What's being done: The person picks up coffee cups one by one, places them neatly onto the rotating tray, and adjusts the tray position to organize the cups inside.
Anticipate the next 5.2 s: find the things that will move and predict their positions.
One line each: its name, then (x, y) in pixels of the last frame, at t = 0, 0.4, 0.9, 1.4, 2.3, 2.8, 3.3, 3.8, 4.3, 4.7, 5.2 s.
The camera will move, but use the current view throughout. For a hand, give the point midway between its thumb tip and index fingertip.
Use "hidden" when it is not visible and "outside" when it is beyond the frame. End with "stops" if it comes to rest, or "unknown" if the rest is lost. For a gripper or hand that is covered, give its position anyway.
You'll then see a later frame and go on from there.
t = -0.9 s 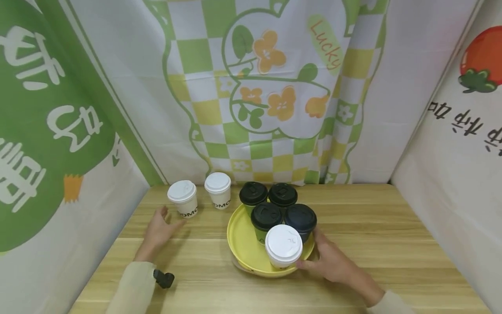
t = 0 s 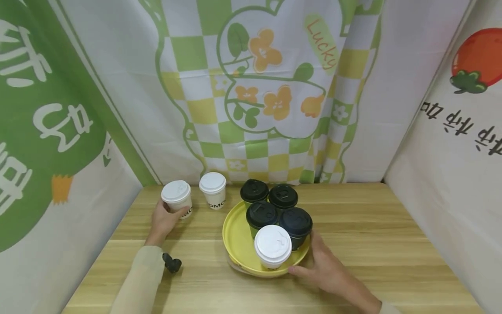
white coffee cup with white lid: (178, 199) (177, 199) (185, 201) (221, 206) (233, 212) (234, 213) (236, 211) (241, 204) (250, 197) (253, 194) (253, 194)
left hand: (175, 198) (175, 199) (185, 201) (217, 208) (230, 213) (232, 215) (205, 209) (197, 199) (204, 192) (207, 191) (208, 190)

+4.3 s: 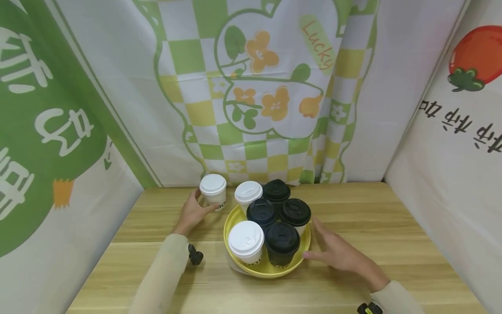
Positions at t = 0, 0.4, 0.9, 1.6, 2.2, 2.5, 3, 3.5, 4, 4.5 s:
white coffee cup with white lid: (214, 191) (213, 191) (213, 191) (211, 193) (217, 197) (221, 201) (227, 205) (233, 209) (233, 212) (233, 213)
left hand: (204, 193) (207, 192) (208, 191) (207, 192) (212, 197) (215, 201) (222, 207) (225, 210) stops

